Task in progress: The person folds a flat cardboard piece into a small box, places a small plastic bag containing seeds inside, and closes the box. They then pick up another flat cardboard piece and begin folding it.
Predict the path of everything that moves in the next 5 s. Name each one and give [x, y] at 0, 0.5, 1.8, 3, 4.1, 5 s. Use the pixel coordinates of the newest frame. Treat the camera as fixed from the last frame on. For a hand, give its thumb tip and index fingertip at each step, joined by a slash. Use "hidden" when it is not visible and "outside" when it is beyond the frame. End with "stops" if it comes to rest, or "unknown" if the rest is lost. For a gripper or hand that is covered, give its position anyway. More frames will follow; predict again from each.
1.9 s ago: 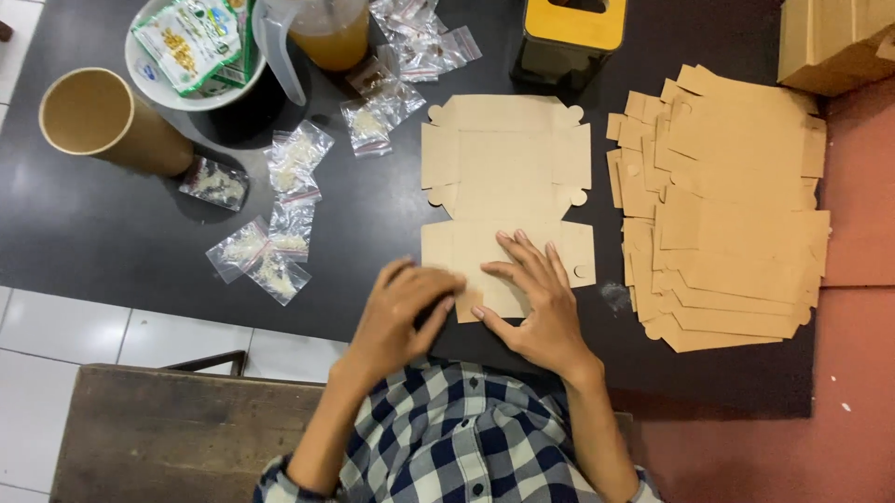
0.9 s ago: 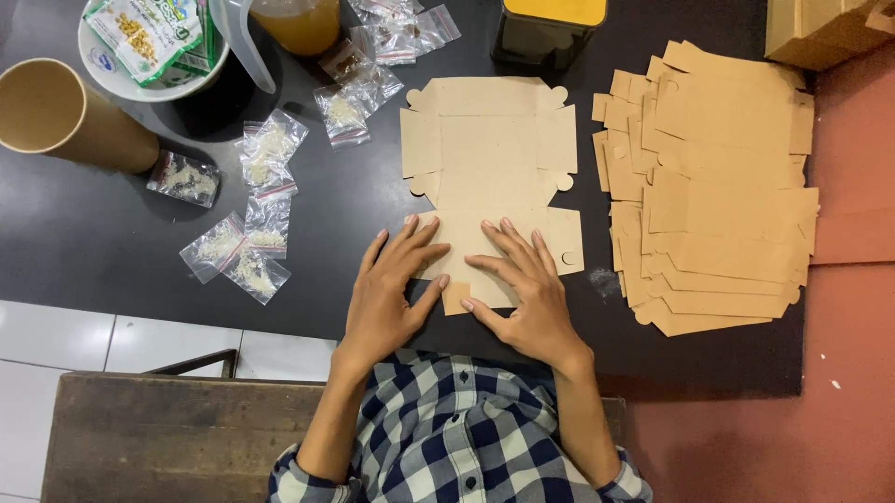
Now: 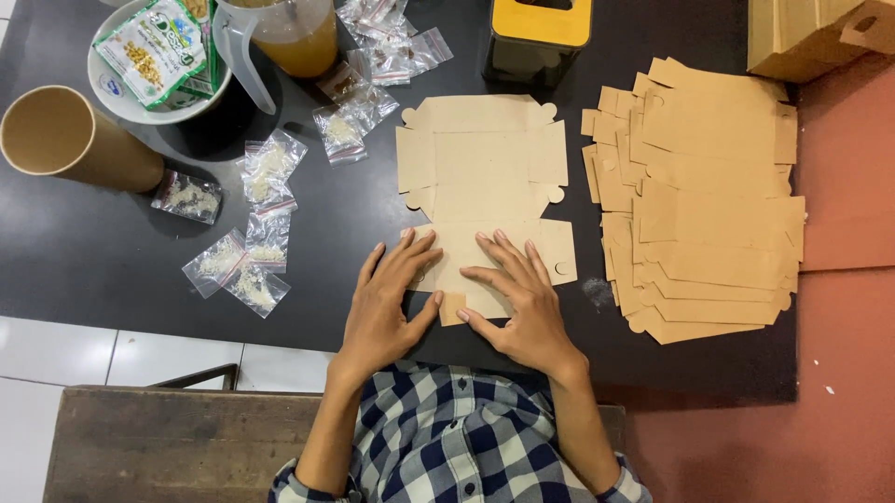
left hand: [442, 296]/[444, 252] [449, 326]/[449, 257] [448, 325]/[446, 251] [442, 323]/[456, 297] [457, 298]/[450, 299] [533, 377]/[508, 304]
right hand: [457, 314]/[458, 272] [458, 314]/[458, 272] [460, 315]/[460, 273] [557, 309]/[522, 281] [537, 300]/[543, 303] [523, 308]/[520, 272]

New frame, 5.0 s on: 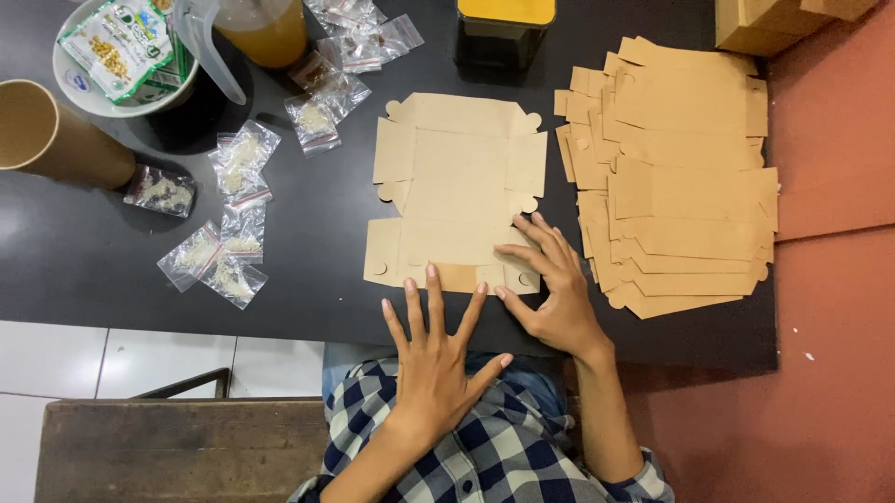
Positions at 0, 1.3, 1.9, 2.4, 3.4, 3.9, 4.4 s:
left hand: [512, 356]/[483, 284] [510, 352]/[483, 281] [510, 352]/[484, 283] [509, 353]/[482, 284] [508, 353]/[481, 284] [501, 371]/[462, 287] [402, 293]/[404, 260]
right hand: [499, 287]/[494, 251] [501, 285]/[508, 219] [496, 268]/[508, 218] [505, 289]/[509, 221] [501, 290]/[506, 222] [499, 269]/[470, 240] [468, 281]/[419, 275]

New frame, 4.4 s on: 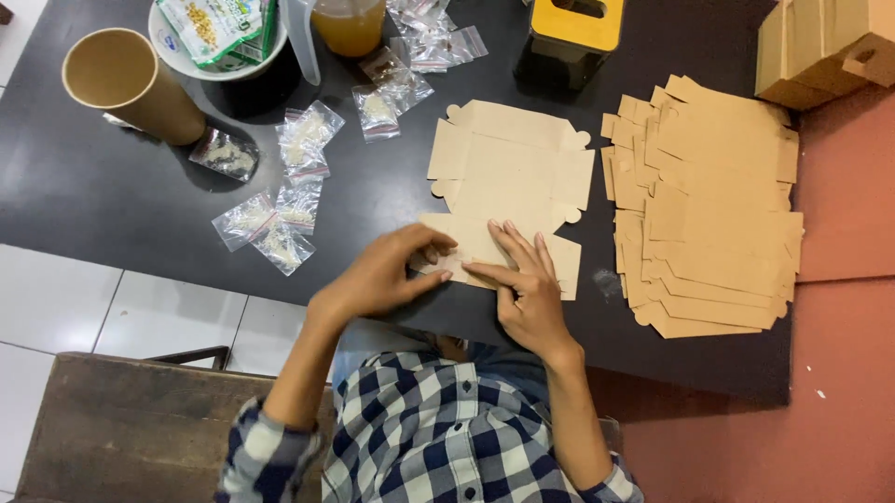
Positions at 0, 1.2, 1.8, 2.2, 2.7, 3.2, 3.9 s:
left hand: [445, 280]/[452, 249] [444, 263]/[446, 242] [439, 278]/[445, 243] [443, 257]/[448, 237] [437, 279]/[448, 239] [444, 259]/[448, 237] [454, 289]/[447, 248]

